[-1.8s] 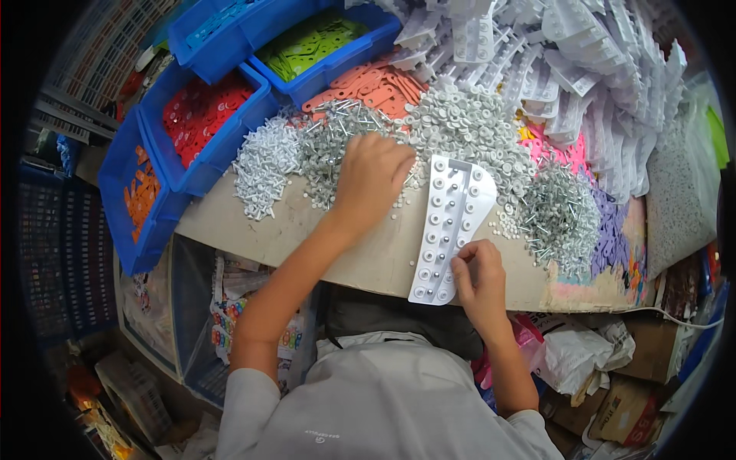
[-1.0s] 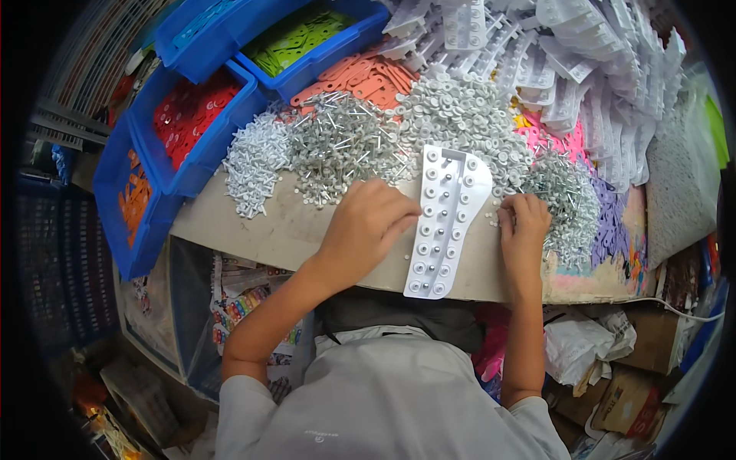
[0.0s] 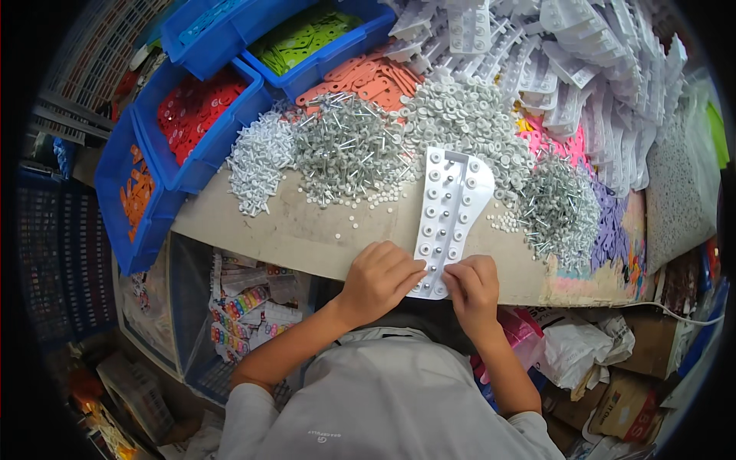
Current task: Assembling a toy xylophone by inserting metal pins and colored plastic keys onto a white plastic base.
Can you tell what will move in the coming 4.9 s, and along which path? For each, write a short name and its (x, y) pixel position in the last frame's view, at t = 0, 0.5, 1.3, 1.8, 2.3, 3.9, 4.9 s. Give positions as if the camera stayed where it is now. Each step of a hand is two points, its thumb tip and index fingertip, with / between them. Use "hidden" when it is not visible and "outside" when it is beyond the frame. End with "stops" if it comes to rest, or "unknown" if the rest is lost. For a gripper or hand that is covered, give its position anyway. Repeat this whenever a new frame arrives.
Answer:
left hand: (420, 272)/(418, 267) (419, 272)/(420, 265) (399, 142)/(396, 132) (402, 141)/(402, 138) (416, 265)/(416, 257) (414, 290)/(418, 284) (416, 269)/(411, 262)
right hand: (444, 275)/(450, 270) (444, 274)/(452, 270) (473, 255)/(480, 249) (502, 198)/(503, 191) (504, 196)/(505, 191) (501, 244)/(504, 242) (458, 265)/(458, 254)

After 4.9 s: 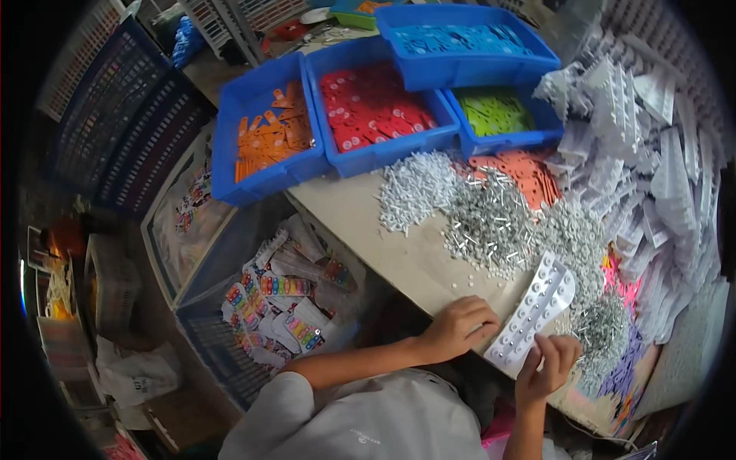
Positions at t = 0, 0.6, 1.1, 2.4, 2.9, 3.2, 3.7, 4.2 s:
red xylophone key: hidden hidden (367, 94) (541, 278) (540, 279) (543, 281) (546, 279) hidden
orange xylophone key: hidden hidden hidden (512, 244) (552, 267) (555, 271) (556, 268) hidden
left hand: (491, 336)/(491, 329) (457, 300)/(464, 290) (279, 128)/(276, 122) (502, 243)/(498, 241) (546, 262)/(542, 257) (549, 258)/(555, 244) (414, 37)/(405, 25) (420, 58)/(419, 57)
right hand: (533, 342)/(536, 335) (351, 156)/(365, 137) (369, 109)/(378, 100) (542, 278)/(546, 275) (536, 278)/(568, 264) (537, 276)/(571, 264) (548, 275)/(566, 267) (469, 130)/(476, 125)

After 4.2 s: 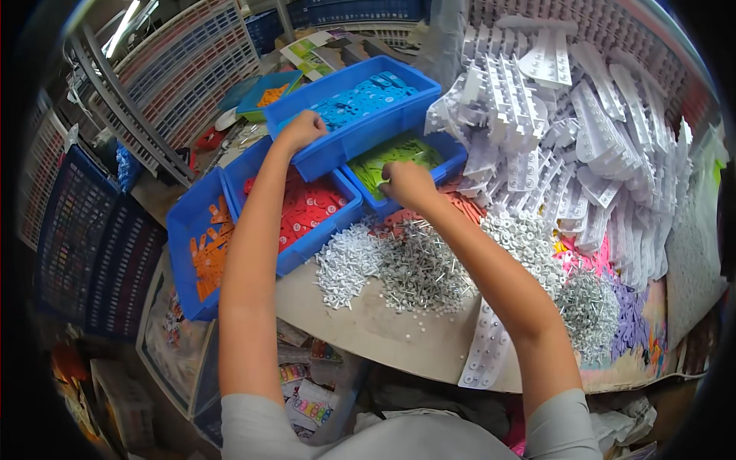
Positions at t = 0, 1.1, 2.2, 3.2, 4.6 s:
blue xylophone key: hidden (457, 274) (481, 298) (498, 312) (499, 309)
green xylophone key: hidden (560, 322) (504, 318) stops
left hand: (323, 135)/(323, 134) (448, 274)/(460, 257) (474, 295)/(470, 291) (497, 306)/(491, 297) (484, 321)/(484, 320)
right hand: (384, 188)/(389, 180) (562, 325)/(562, 320) (504, 320)/(509, 318) (496, 326)/(519, 315) (556, 250)/(553, 240)

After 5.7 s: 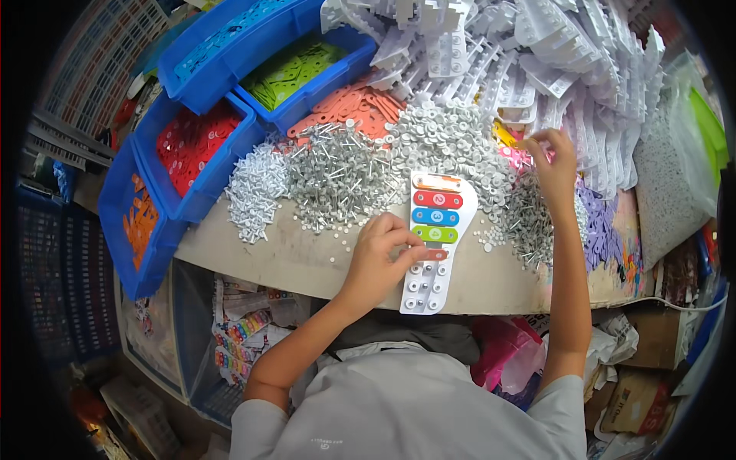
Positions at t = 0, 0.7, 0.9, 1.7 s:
yellow xylophone key: (529, 143) (467, 262) (454, 284) (430, 276)
left hand: (421, 251)/(416, 247) (433, 250)/(427, 250) (435, 265)/(431, 257) (412, 273)/(401, 263)
right hand: (530, 143)/(533, 139) (486, 259)/(483, 256) (473, 273)/(470, 270) (447, 277)/(448, 274)

